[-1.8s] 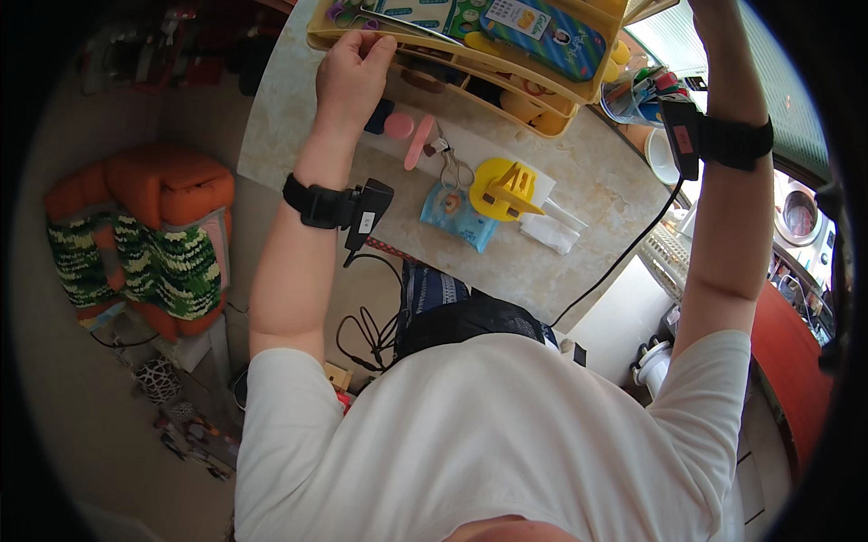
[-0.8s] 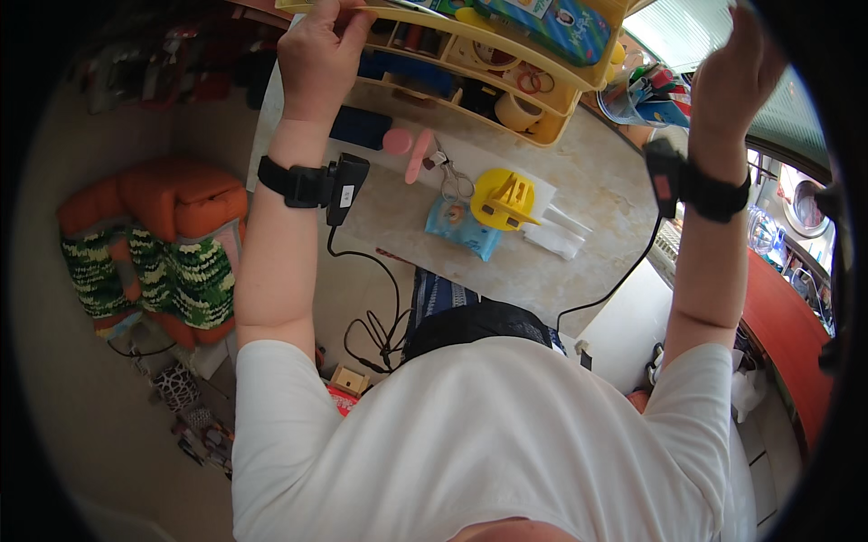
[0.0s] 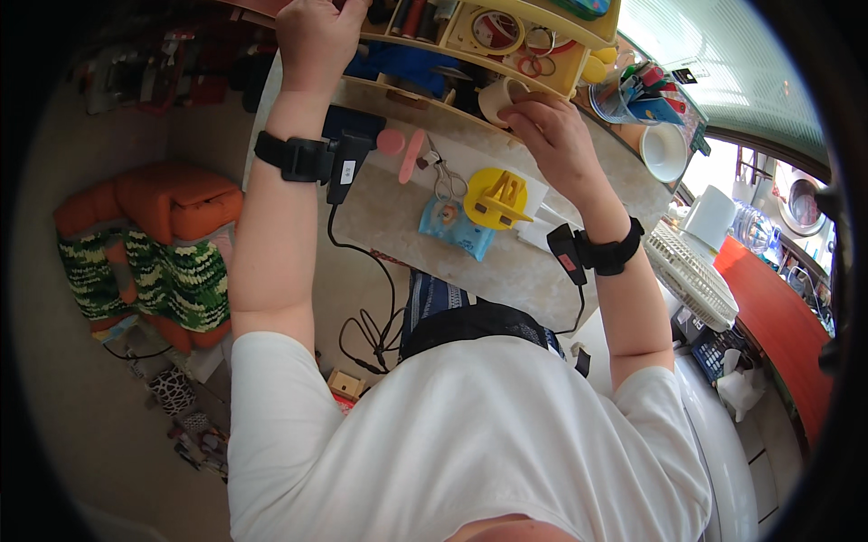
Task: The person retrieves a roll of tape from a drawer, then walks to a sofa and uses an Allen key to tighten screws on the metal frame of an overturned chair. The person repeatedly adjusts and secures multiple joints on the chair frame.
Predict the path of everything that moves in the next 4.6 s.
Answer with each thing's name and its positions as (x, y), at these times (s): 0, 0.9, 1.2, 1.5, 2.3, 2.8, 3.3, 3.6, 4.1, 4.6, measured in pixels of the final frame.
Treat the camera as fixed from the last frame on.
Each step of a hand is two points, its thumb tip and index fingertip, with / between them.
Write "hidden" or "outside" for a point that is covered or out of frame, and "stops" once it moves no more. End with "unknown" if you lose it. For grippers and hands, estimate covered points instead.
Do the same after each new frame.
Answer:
white tape roll: (502, 100) (573, 196) (573, 196) (573, 196) (573, 196) (573, 196) (573, 196) (587, 212) (380, 505) (416, 504)
yellow tiered storage box with clear lid: (464, 47) (464, 10) (448, 15) (440, 25) (425, 49) (445, 76) (448, 92) stops
left hand: outside (371, 29)/(360, 25) (372, 37)/(362, 33) (373, 53)/(364, 47) (268, 36)/(255, 24) (291, 42)/(272, 31) (313, 178)/(275, 154) (355, 293)/(340, 267) (404, 494)/(371, 494) (427, 492)/(406, 505)
right hand: (508, 115)/(507, 117) outside outside (610, 22)/(605, 3) (554, 134)/(556, 94) (553, 143)/(549, 109) (566, 198)/(566, 163) (574, 224)/(600, 184) (392, 516)/(347, 463) (414, 495)/(407, 490)

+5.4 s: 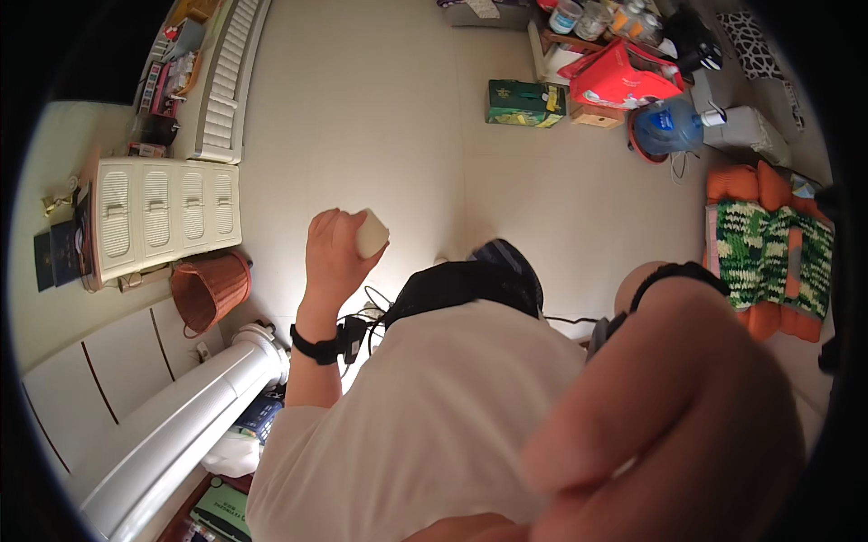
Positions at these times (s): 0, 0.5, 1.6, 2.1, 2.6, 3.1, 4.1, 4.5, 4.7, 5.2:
white tape roll: (370, 234) (289, 15) hidden hidden hidden hidden hidden outside outside outside
left hand: (380, 241)/(365, 212) (305, 38)/(287, 18) unknown
right hand: (714, 358)/(711, 356) outside unknown

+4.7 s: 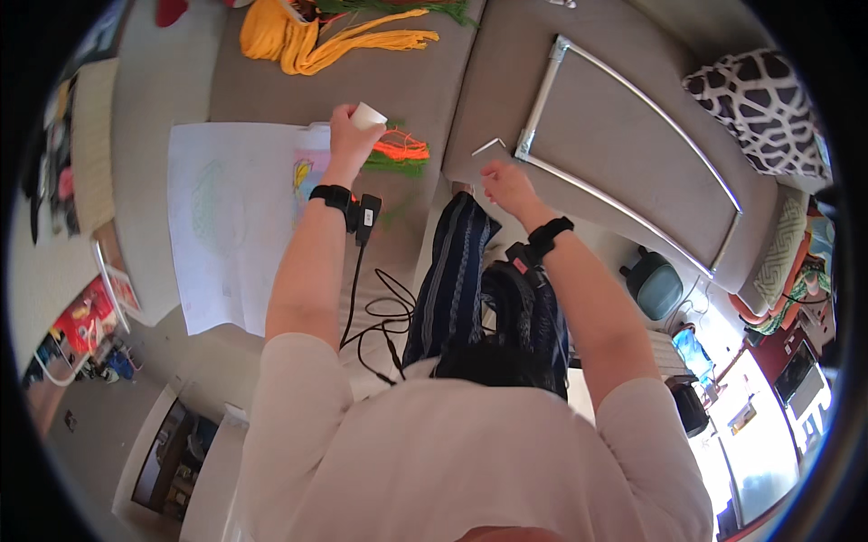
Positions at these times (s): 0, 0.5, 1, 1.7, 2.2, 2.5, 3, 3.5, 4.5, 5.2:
white tape roll: (368, 118) (358, 91) (366, 81) stops
silver Allen key: (490, 144) (526, 144) (561, 146) (616, 214) (644, 259) hidden hidden hidden hidden hidden
rectangular chrome tube frame: (635, 152) (635, 152) (635, 152) (608, 163) (620, 177) (697, 228) (615, 152) (600, 124) (583, 112) (583, 112)
left hand: (380, 126)/(353, 110) (372, 97)/(343, 82) (502, 169)/(497, 158) (523, 177)/(522, 151) (534, 210)/(543, 198) (555, 227)/(565, 206) (572, 55)/(582, 42) (507, 134)/(493, 104) (517, 137)/(510, 106) (516, 137)/(508, 107)
right hand: (482, 179)/(480, 174) (475, 163)/(482, 161) (564, 159)/(565, 152) (609, 212)/(610, 215) (656, 259)/(648, 249) (709, 285)/(700, 279) (690, 133)/(684, 139) (586, 58)/(584, 61) (546, 49)/(552, 49) (537, 50)/(549, 48)

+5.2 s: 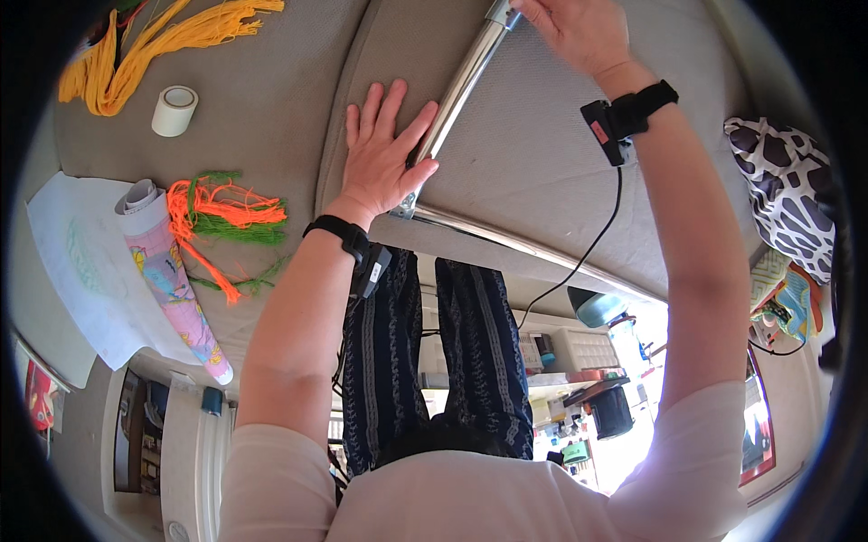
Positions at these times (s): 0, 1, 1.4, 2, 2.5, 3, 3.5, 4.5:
left hand: (439, 161)/(435, 106) (463, 103)/(459, 52) (462, 103)/(457, 52) (467, 102)/(465, 53) (470, 107)/(470, 55) (465, 104)/(458, 53) unknown
right hand: (510, 11)/(535, 10) (497, 2)/(511, 15) (506, 18)/(522, 20) (500, 7)/(527, 27) (501, 11)/(545, 19) (502, 13)/outside outside outside

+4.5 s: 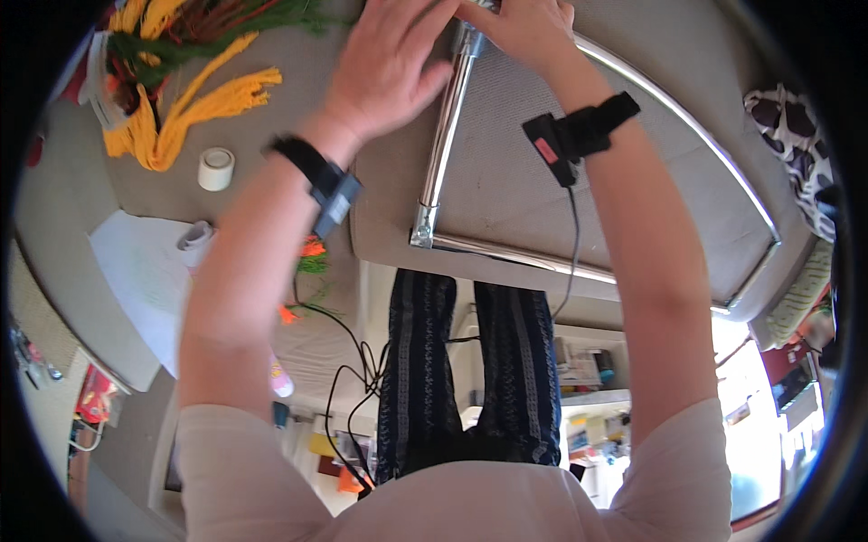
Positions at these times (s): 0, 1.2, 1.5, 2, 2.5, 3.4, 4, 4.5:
left hand: (447, 65)/(453, 11) (453, 20)/outside (442, 15)/outside (451, 15)/outside (413, 177)/(407, 162) (442, 237)/(426, 214) stops
right hand: (465, 17)/outside (580, 46)/(603, 44) (577, 45)/(599, 40) (574, 36)/(596, 26) (518, 195)/(502, 188) (451, 231)/(460, 226) (451, 226)/(464, 225) (447, 234)/(463, 233)

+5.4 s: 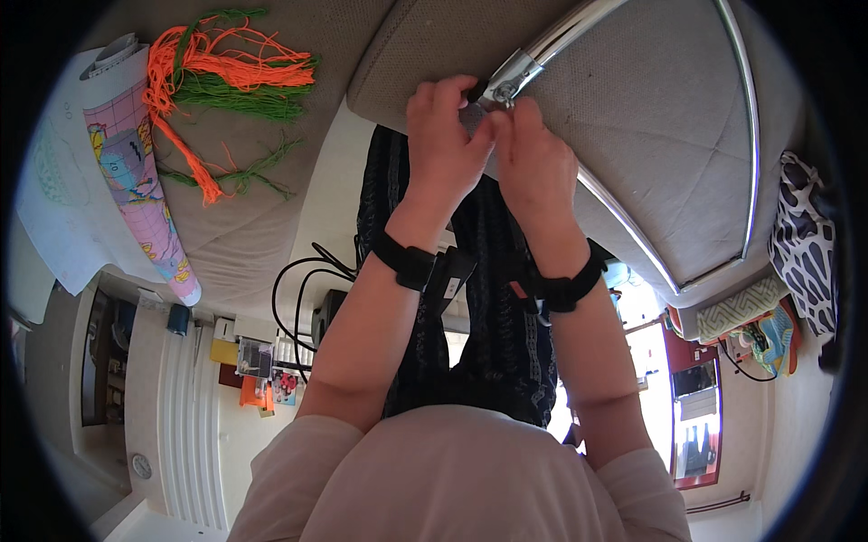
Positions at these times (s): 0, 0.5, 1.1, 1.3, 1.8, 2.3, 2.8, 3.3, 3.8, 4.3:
silver Allen key: (507, 102) hidden hidden hidden hidden (499, 78) (529, 50) (518, 70) (504, 83) (490, 97)
left hand: (482, 116)/(470, 84) (497, 121)/(472, 81) (488, 123)/(465, 78) (498, 122)/(466, 76) (513, 103)/(474, 71) (543, 113)/(482, 71) (536, 112)/(476, 74) (525, 108)/(480, 75) (522, 126)/(464, 72) (411, 105)/(430, 82)
right hand: (493, 117)/(512, 122) (485, 124)/(513, 123) (488, 123)/(512, 114) (495, 121)/(517, 116) (484, 115)/(518, 106) (547, 119)/(540, 95) (511, 109)/(574, 63) (512, 73)/(526, 45) (466, 89)/(457, 83) (488, 131)/(482, 104)

